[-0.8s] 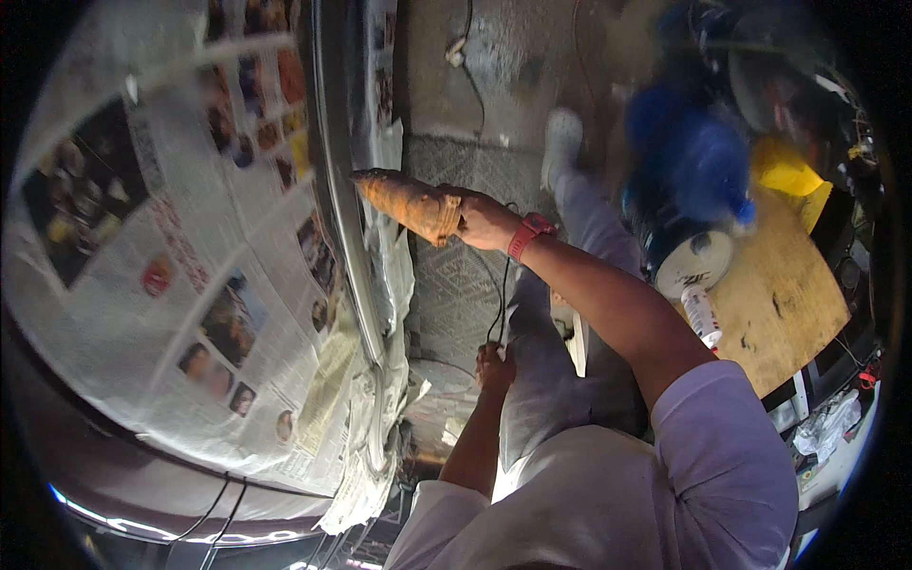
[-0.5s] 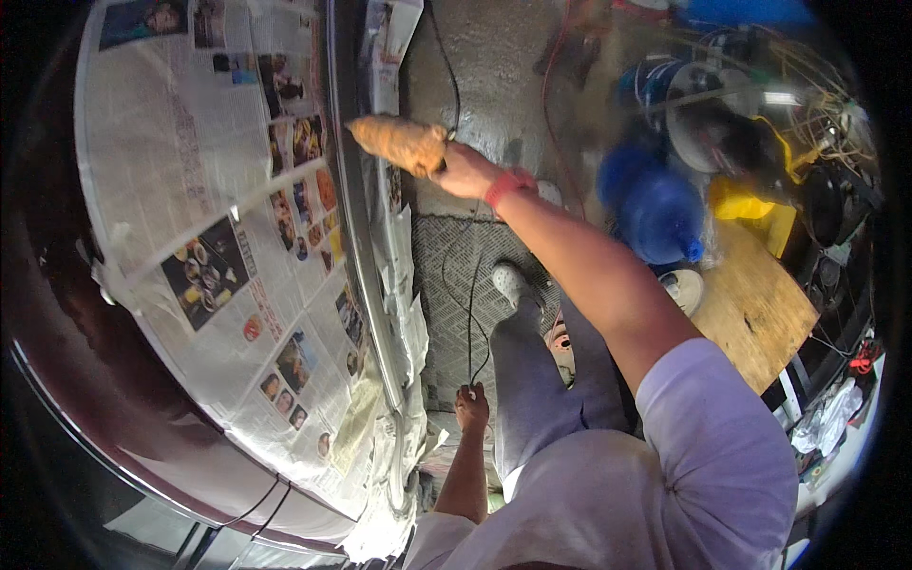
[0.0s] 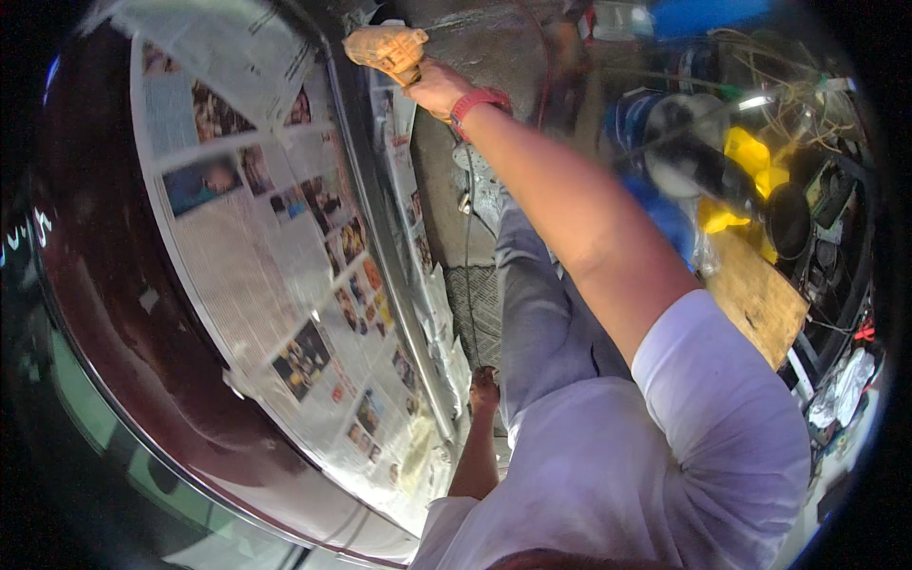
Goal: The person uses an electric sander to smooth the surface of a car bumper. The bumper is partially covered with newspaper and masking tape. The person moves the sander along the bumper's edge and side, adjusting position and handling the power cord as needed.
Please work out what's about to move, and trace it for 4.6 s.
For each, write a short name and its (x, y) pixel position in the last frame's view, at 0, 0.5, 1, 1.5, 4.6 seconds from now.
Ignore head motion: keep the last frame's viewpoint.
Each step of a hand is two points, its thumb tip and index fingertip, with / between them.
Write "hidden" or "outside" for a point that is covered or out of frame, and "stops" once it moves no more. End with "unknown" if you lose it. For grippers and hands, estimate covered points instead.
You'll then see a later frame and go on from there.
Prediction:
orange heat gun: (388, 50) outside outside hidden hidden
black power cord: (472, 313) (442, 271) (402, 216) (374, 59) hidden
left hand: (491, 377)/(490, 369) (438, 316)/(446, 320) (408, 246)/(419, 249) (385, 91)/(393, 109) unknown
right hand: (400, 90)/(407, 72) outside outside unknown

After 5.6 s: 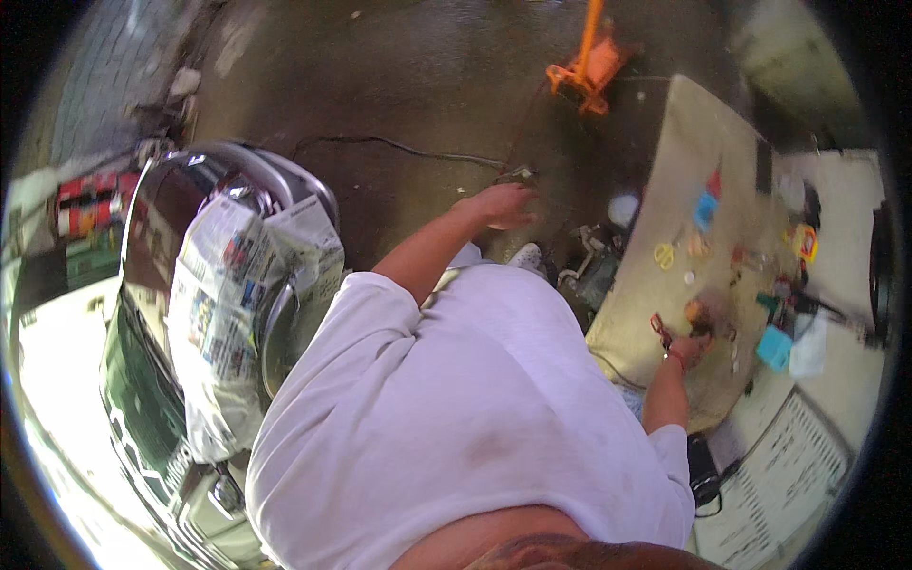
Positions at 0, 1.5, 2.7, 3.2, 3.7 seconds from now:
left hand: (538, 220)/(540, 193) (114, 51)/(108, 43) (101, 80)/(98, 80) (90, 119)/(86, 123) (72, 184)/(67, 193)
right hand: (686, 338)/(709, 338) (443, 7)/(457, 1) (270, 2)/outside (163, 92)/(165, 91) (178, 107)/(182, 101)

